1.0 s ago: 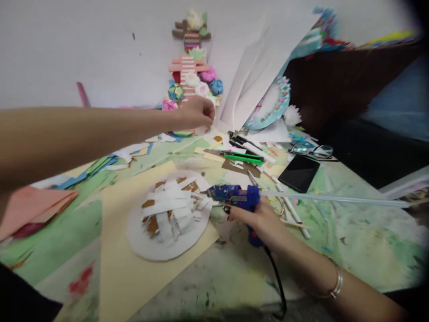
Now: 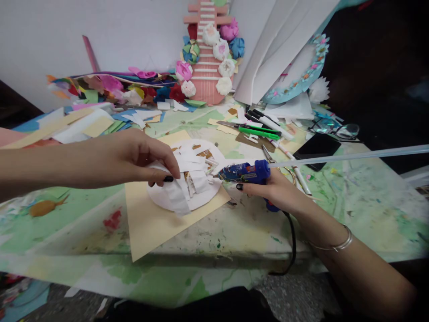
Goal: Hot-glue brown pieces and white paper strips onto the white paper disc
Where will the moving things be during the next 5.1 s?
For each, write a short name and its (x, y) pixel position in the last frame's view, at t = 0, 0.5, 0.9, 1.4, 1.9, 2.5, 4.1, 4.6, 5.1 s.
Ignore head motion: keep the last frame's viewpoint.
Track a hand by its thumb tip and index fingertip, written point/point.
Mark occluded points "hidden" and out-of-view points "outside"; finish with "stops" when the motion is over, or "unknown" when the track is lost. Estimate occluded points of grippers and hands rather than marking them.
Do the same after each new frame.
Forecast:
blue hot glue gun: (249, 173) (248, 171) (249, 171) (248, 172) (250, 171) (248, 173) (272, 145) (304, 161) (354, 185)
white paper strip: (174, 191) (192, 190) (195, 190) (197, 186) (208, 210) (200, 224) (190, 165) (187, 165) (186, 166)
white paper disc with handle: (188, 175) (188, 175) (188, 175) (188, 175) (188, 175) (188, 175) (173, 171) (169, 169) (169, 167)
left hand: (180, 172)/(183, 171) (196, 174)/(195, 177) (197, 176)/(195, 178) (201, 171)/(200, 173) (203, 193)/(211, 200) (195, 205)/(209, 213) (194, 150)/(193, 147) stops
right hand: (250, 184)/(245, 179) (248, 184)/(249, 185) (249, 182)/(249, 183) (249, 183)/(247, 182) (249, 183)/(249, 184) (249, 183)/(245, 179) (267, 156)/(281, 149) unknown

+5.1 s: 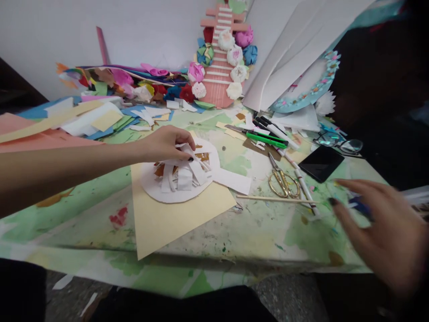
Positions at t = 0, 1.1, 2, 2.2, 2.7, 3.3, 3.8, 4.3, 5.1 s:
left hand: (202, 153)/(201, 149) (204, 153)/(203, 149) (199, 147)/(204, 136) (203, 185)/(210, 180) (198, 188)/(208, 177) (200, 187)/(206, 180) (206, 183)/(208, 182) (210, 177)/(209, 179) (207, 175)/(209, 175)
right hand: (318, 202)/(314, 183) (212, 189)/(214, 185) (212, 192)/(214, 187) (215, 188)/(215, 187) (216, 187)/(214, 187) (214, 191)/(214, 191) (219, 183)/(215, 185) (221, 177)/(219, 183) (235, 183)/(235, 170)

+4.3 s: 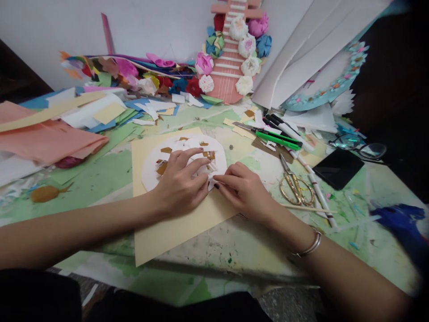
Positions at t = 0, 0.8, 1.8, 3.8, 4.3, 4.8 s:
blue hot glue gun: (402, 221) (402, 221) (402, 221) hidden (251, 173) (249, 172)
white paper strip: hidden hidden hidden (170, 197) (180, 186) (178, 184)
white paper disc with handle: (184, 167) (182, 166) (179, 196) (187, 183) stops
left hand: (215, 178)/(214, 180) (212, 175)/(215, 175) (160, 194)/(167, 199) (209, 182)/(214, 166) (216, 172)/(216, 166) (211, 169)/(205, 170)
right hand: (229, 179)/(225, 184) (242, 185)/(243, 171) outside unknown

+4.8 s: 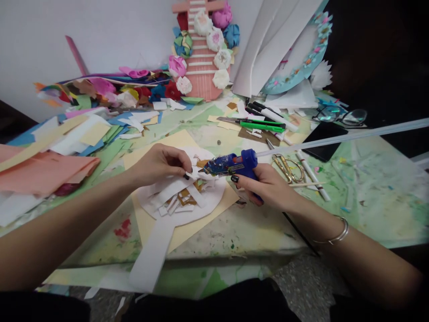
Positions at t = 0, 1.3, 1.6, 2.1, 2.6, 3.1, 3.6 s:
blue hot glue gun: (235, 165) (250, 164) (252, 162) (263, 150) (267, 151) (267, 151) (272, 145)
white paper strip: (172, 189) (180, 185) (180, 185) (184, 184) (185, 182) (184, 183) (175, 173)
left hand: (201, 169)/(195, 171) (211, 167)/(206, 164) (211, 168)/(205, 164) (221, 165)/(223, 163) (215, 169)/(217, 170) (221, 172)/(226, 161) (217, 146)/(217, 144)
right hand: (244, 176)/(256, 191) (255, 176)/(270, 186) (257, 176)/(271, 188) (265, 163)/(276, 177) (266, 163)/(279, 179) (266, 163)/(277, 177) (270, 158)/(271, 168)

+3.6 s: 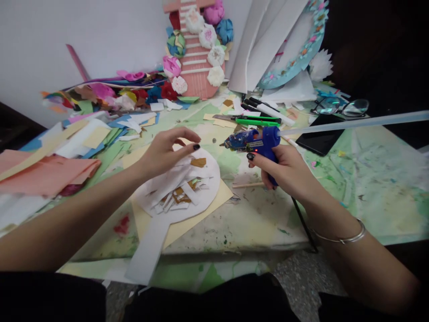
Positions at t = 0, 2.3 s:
blue hot glue gun: (257, 140) (424, 198)
left hand: (208, 144)/(208, 142) (172, 199)/(174, 173)

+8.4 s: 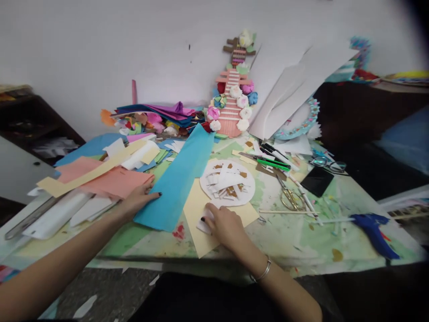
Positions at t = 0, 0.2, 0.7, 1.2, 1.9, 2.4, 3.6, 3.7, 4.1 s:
white paper disc with handle: (227, 182) (231, 181) (244, 185) (269, 178) (276, 169) (275, 168) (262, 151) (246, 169) (245, 176)
light blue paper sheet: (178, 179) (180, 180) (174, 189) (175, 184) (177, 180) (175, 180) (232, 217) (233, 220) (222, 215)
left hand: (174, 190)/(170, 188) (174, 193)/(169, 190) (160, 199)/(163, 186) (212, 186)/(207, 184) (215, 182)/(212, 176) (208, 167)/(208, 171) (271, 234)/(272, 236) (252, 248)/(251, 250) (219, 196)/(214, 193)
right hand: (216, 215)/(218, 209) (224, 218)/(227, 211) (280, 224)/(278, 198) (305, 239)/(309, 216) (296, 212)/(296, 202) (285, 201)/(292, 195) (320, 207)/(308, 182) (305, 205)/(289, 186) (296, 207)/(283, 189)

